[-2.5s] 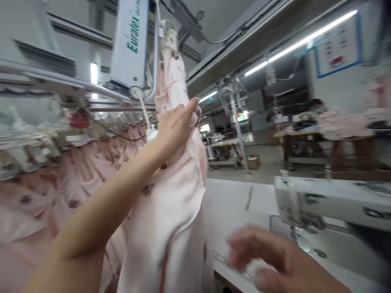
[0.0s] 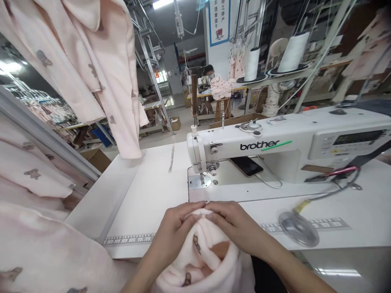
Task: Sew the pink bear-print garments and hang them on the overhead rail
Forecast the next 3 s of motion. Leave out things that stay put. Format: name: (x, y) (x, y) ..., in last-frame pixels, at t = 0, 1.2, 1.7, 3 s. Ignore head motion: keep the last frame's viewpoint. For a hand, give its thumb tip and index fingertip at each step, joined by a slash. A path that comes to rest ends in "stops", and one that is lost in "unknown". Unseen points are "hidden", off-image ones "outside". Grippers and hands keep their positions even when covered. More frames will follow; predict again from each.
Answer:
pink bear-print garment: (202, 256) (205, 231) (206, 220) (208, 232)
left hand: (199, 214)/(206, 204) (200, 179)/(201, 181) (198, 179)/(200, 181) (198, 176)/(200, 175)
right hand: (208, 211)/(205, 221) (210, 181)/(212, 183) (214, 181)/(213, 183) (211, 176)/(212, 179)

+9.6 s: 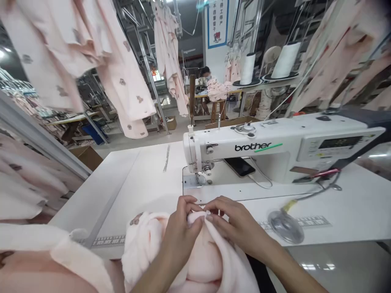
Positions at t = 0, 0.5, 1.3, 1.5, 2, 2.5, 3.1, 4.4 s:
pink bear-print garment: (195, 260) (194, 258) (189, 250) (192, 243) (190, 233) (196, 222) (194, 220) (193, 237)
left hand: (200, 214)/(198, 202) (199, 222)/(199, 205) (197, 201)/(199, 199) (198, 187)/(196, 189) (194, 181)/(196, 184) (194, 179)/(195, 181) (193, 178)/(195, 179) (192, 175)/(195, 173)
right hand: (211, 214)/(206, 214) (205, 219)/(210, 228) (205, 201)/(203, 207) (201, 186)/(204, 191) (204, 181)/(205, 183) (206, 179)/(207, 184) (206, 178)/(207, 183) (204, 174)/(207, 179)

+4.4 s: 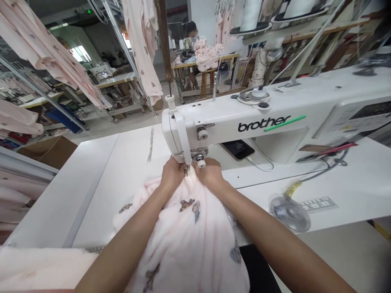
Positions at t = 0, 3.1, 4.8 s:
pink bear-print garment: (186, 236) outside hidden

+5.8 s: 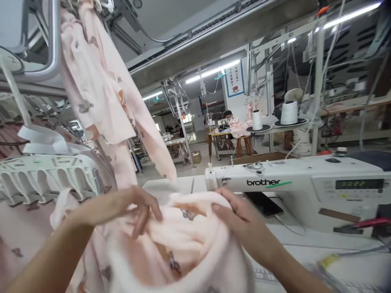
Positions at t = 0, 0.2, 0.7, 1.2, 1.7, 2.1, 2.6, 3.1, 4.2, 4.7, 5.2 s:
pink bear-print garment: (177, 248) (196, 263) (210, 266) (232, 274) (234, 284) (224, 272) (221, 267) (225, 271) stops
left hand: (147, 187)/(151, 198) (188, 226)/(185, 208) (205, 221)/(209, 224) (224, 241)/(221, 228) (221, 253)/(220, 233) (213, 235)/(210, 223) (216, 232)/(223, 228) (216, 215)/(219, 219) (216, 211)/(219, 213) (215, 209)/(219, 209) (216, 208)/(218, 206)
right hand: (212, 205)/(211, 213) (213, 232)/(209, 238) (226, 240)/(223, 232) (233, 236)/(227, 237) (225, 247)/(229, 255) (224, 244)/(227, 245) (226, 233)/(217, 236) (224, 217)/(226, 220) (230, 215)/(230, 218) (229, 213)/(230, 217) (228, 212)/(229, 215)

